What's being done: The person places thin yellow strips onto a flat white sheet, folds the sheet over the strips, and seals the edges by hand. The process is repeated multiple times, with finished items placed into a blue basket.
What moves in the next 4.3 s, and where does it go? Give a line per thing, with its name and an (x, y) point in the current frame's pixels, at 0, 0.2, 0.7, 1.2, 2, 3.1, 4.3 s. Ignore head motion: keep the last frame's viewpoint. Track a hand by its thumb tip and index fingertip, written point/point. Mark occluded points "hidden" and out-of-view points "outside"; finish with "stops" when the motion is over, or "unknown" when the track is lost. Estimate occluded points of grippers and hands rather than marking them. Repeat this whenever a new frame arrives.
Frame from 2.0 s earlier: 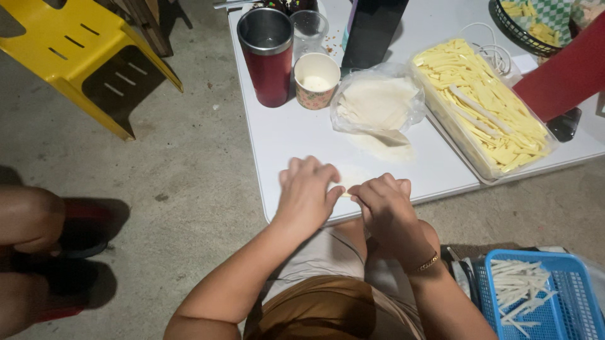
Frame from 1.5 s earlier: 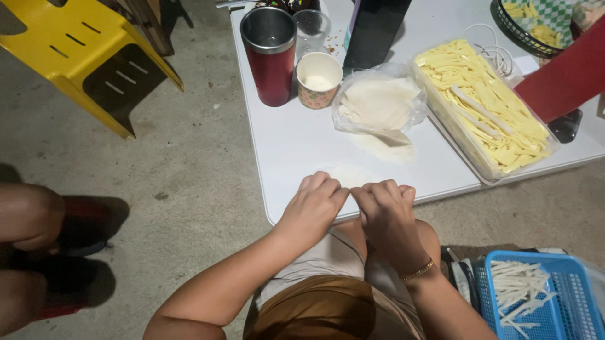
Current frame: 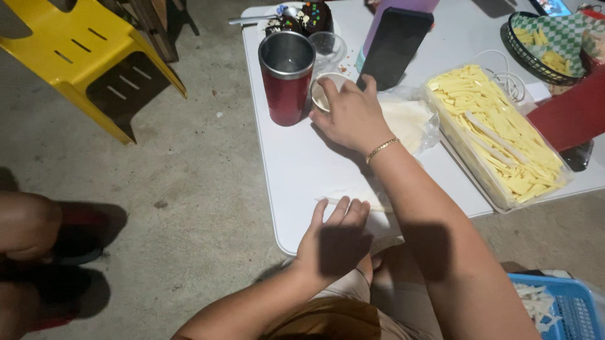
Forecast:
white wrapper sheet for a roll: (357, 201) (359, 200) (348, 199) (363, 201) (367, 202) (376, 219) (447, 176)
white wrapper sheet for a roll: (403, 171) (403, 171) (403, 171) (403, 171) (403, 171) (403, 171) (399, 148)
left hand: (367, 237)/(362, 204) (371, 238)/(364, 204) (370, 239)/(361, 207) (358, 232)/(364, 210) (352, 215)/(361, 202) (379, 279)/(372, 218) (392, 131)/(390, 123)
right hand: (313, 114)/(323, 85) (340, 118)/(344, 94) (373, 226)/(353, 188) (364, 226)/(359, 183) (375, 218)/(370, 203) (388, 238)/(389, 221) (452, 190)/(459, 179)

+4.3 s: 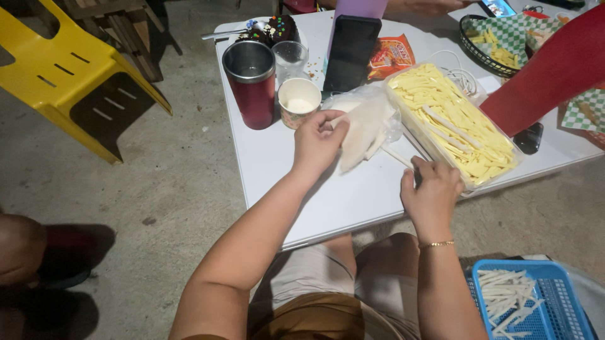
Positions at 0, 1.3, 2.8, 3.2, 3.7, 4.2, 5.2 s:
white wrapper sheet for a roll: (405, 161) (417, 162) stops
white wrapper sheet for a roll: (357, 140) (364, 149) (375, 177) (378, 136) (336, 202) (331, 204) (330, 205)
thin yellow cheese strip: hidden hidden hidden hidden hidden (402, 148) (326, 214)
left hand: (345, 123)/(344, 116) (374, 155)/(371, 153) (390, 178)/(390, 148) (353, 164)/(365, 151) (327, 234)/(332, 217) (319, 235)/(320, 226) (319, 215)/(318, 202)
right hand: (407, 172)/(412, 162) (381, 156)/(378, 152) (392, 173)/(388, 164) (487, 109)/(490, 104) (473, 117)/(476, 112) (408, 141)/(405, 138) (334, 226)/(335, 216)

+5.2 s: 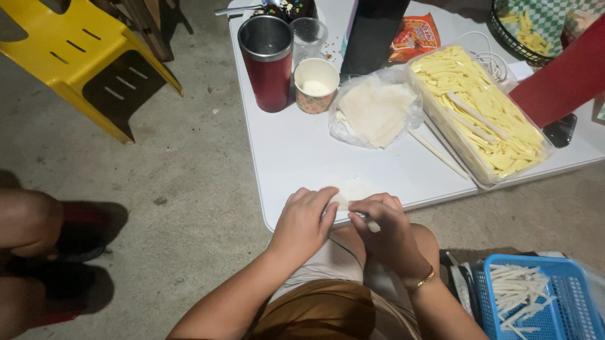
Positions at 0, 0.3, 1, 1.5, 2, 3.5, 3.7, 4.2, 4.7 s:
left hand: (336, 205)/(335, 192) (336, 203)/(337, 188) (338, 207)/(336, 204) (336, 212)/(338, 205) (327, 201)/(338, 195) (341, 212)/(340, 192) (341, 216)/(341, 194) (337, 214)/(341, 191) (335, 211)/(336, 198)
right hand: (350, 218)/(353, 207) (348, 213)/(352, 204) (349, 208)/(352, 202) (358, 212)/(351, 204) (360, 201)/(350, 196) (351, 216)/(331, 181) (356, 211)/(335, 186) (341, 175)/(329, 143) (298, 98)/(302, 67)

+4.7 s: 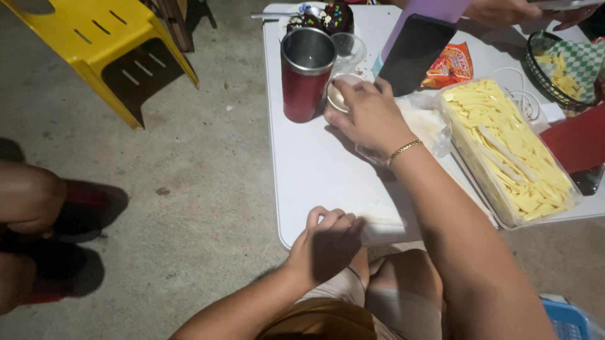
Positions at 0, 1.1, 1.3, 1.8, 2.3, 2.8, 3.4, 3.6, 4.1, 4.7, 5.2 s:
white wrapper sheet for a roll: (371, 216) (381, 225) (382, 225) (381, 221) (380, 213) (410, 234) (501, 207) stops
white wrapper sheet for a roll: hidden hidden hidden hidden hidden hidden (403, 146) (402, 147) (383, 176) (375, 225) (372, 221)
thin white rolled stick: (509, 154) (509, 154) (509, 154) (509, 154) (509, 154) (509, 154) (509, 154) (509, 154) (509, 154) (486, 173) (466, 204)
left hand: (354, 239)/(356, 225) (345, 233)/(362, 219) (346, 229)/(361, 212) (351, 226)/(359, 199) (343, 210)/(358, 186) (394, 272)/(387, 202) (384, 158)/(398, 151) (390, 157)/(395, 151) (377, 159)/(384, 144) (368, 259)/(373, 241) (368, 253)/(370, 238)
right hand: (330, 118)/(338, 87) (389, 238)/(377, 222) (382, 227)/(375, 212) (377, 226)/(373, 203) (378, 213)/(375, 191) (392, 234)/(394, 218) (473, 220)/(484, 211) (473, 230)/(477, 223) (523, 197)/(527, 199) (498, 191)/(503, 187) (516, 153)/(524, 146)

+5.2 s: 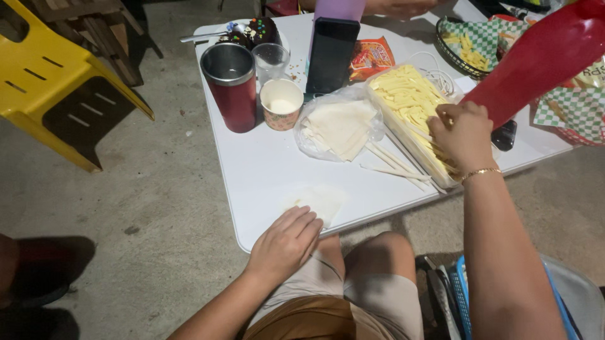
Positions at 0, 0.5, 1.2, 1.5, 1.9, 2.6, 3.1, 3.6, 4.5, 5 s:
small bunch of yellow cheese strips: hidden hidden hidden (425, 117) (370, 172) (362, 186) (366, 179) (370, 169) (382, 163) (324, 209)
left hand: (319, 235)/(319, 221) (320, 233)/(318, 220) (323, 233)/(317, 216) (323, 236)/(319, 222) (316, 240)/(318, 228) (370, 174)/(366, 166) (359, 165)/(360, 160) (368, 171)/(372, 156) (355, 160)/(352, 153) (327, 242)/(326, 227)
right hand: (434, 121)/(440, 114) (429, 112)/(435, 105) (435, 110)/(436, 103) (427, 112)/(423, 102) (371, 170)/(368, 160) (368, 179)/(365, 169) (383, 168)/(384, 161) (365, 180)/(369, 164) (381, 168)/(383, 163) (330, 213)/(330, 202)

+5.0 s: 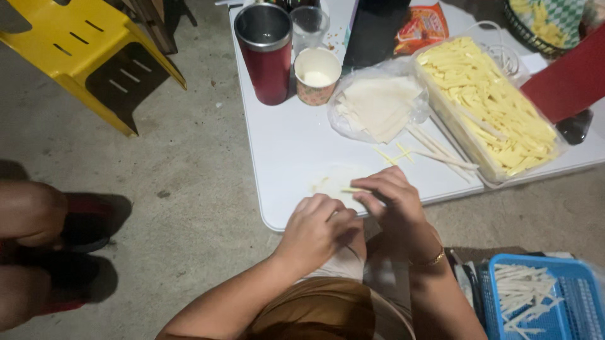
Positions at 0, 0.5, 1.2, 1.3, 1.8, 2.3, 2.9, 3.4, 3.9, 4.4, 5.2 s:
white wrapper sheet for a roll: (338, 185) (331, 183) (338, 187) (339, 185) (336, 182) (336, 185) (335, 187) (333, 185) (333, 182) (334, 183) (333, 166)
left hand: (352, 226)/(352, 210) (340, 218)/(338, 209) (336, 194)/(335, 192) (336, 190)/(334, 188) (333, 203)/(334, 195) (328, 200)/(328, 198) (333, 190)/(326, 187) (324, 203)/(331, 195) (322, 200)/(330, 188) (321, 197)/(333, 180) (328, 195)/(335, 183)
right hand: (358, 195)/(358, 184) (359, 199)/(349, 186) (348, 203)/(349, 195) (348, 204)/(346, 198) (344, 197)/(344, 193) (346, 201)/(346, 198) (344, 196)/(346, 192) (344, 196)/(342, 193) (349, 194)/(343, 187) (348, 189)/(343, 182) (292, 95)/(304, 65)

